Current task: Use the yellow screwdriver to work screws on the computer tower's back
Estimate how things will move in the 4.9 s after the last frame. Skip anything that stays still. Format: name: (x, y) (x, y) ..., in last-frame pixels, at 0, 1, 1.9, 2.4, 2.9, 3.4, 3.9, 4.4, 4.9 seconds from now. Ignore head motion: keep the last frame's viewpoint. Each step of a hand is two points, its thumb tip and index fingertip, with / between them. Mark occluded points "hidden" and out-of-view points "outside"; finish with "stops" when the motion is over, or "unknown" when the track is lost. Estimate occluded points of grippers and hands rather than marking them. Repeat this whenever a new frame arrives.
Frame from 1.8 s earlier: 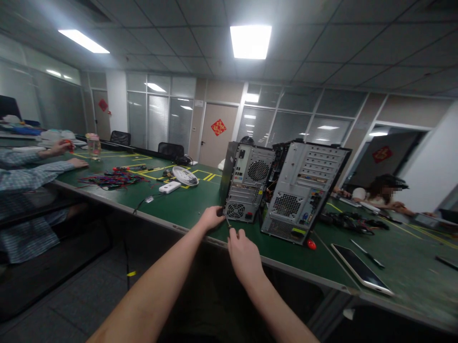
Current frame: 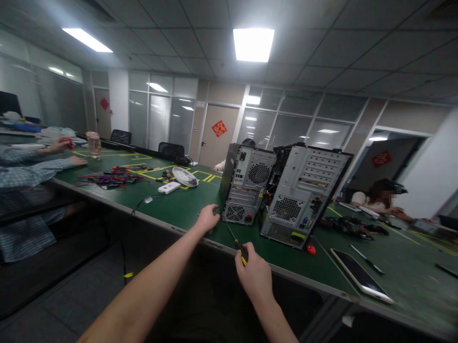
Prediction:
yellow and black screwdriver: (238, 245) (254, 270) (262, 266) stops
left hand: (217, 215)/(219, 207) (195, 216)/(197, 216) (250, 230)/(248, 225) (247, 227)/(248, 224) (247, 230)/(250, 225) (248, 232)/(252, 228) (248, 233)/(252, 229) (245, 236)/(253, 232) (246, 240)/(256, 235)
right hand: (241, 253)/(242, 251) (256, 282)/(255, 274) (263, 283)/(265, 274) stops

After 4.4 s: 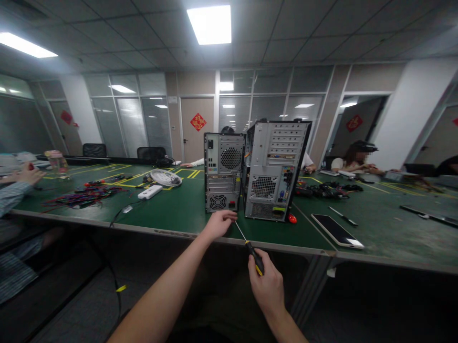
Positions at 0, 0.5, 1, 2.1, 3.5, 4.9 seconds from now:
yellow and black screwdriver: (250, 247) (250, 247) (249, 246) (244, 228) (242, 225) (242, 229)
left hand: (231, 221)/(238, 216) (232, 224)/(241, 217) (230, 224)/(238, 210) (233, 219)/(235, 204) (232, 219)/(231, 204) (236, 221)/(241, 217)
right hand: (253, 257)/(252, 249) (252, 257)/(252, 250) (251, 256)/(252, 249) (247, 233)/(247, 233) (244, 230)/(245, 230) (242, 230)/(246, 229)

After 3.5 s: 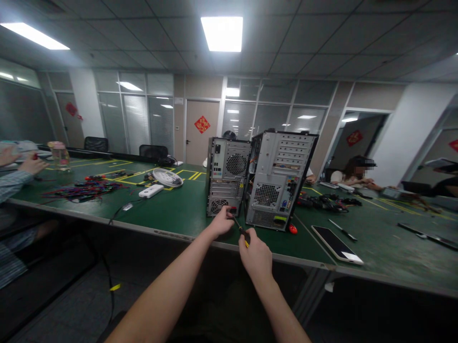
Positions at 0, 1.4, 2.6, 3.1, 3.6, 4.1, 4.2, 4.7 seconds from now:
left hand: (232, 224)/(232, 209) (236, 226)/(241, 223) (235, 225)/(240, 221) (235, 225)/(240, 221) (236, 225)/(241, 221) (235, 225)/(240, 220) (234, 224)/(238, 217) (234, 225)/(234, 214)
right hand: (244, 237)/(245, 236) (242, 237)/(247, 236) (242, 241)/(242, 235) (241, 245)/(240, 238) (243, 240)/(241, 236) (242, 245)/(240, 239) stops

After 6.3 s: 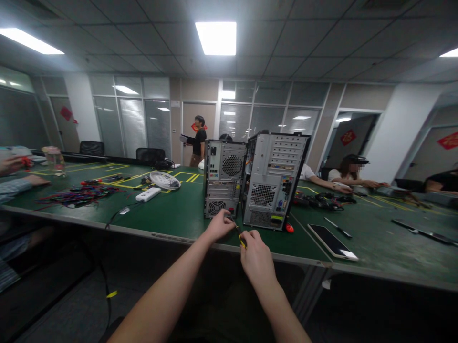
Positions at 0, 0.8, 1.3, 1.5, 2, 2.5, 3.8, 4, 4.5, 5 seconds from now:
right hand: (245, 245)/(240, 240) (240, 242)/(239, 237) (241, 237)/(241, 240) (243, 234)/(241, 238) (238, 244)/(238, 239) (239, 243)/(238, 239) (238, 239)/(239, 239) (238, 239)/(239, 240) (239, 245)/(238, 241) (247, 242)/(239, 235)

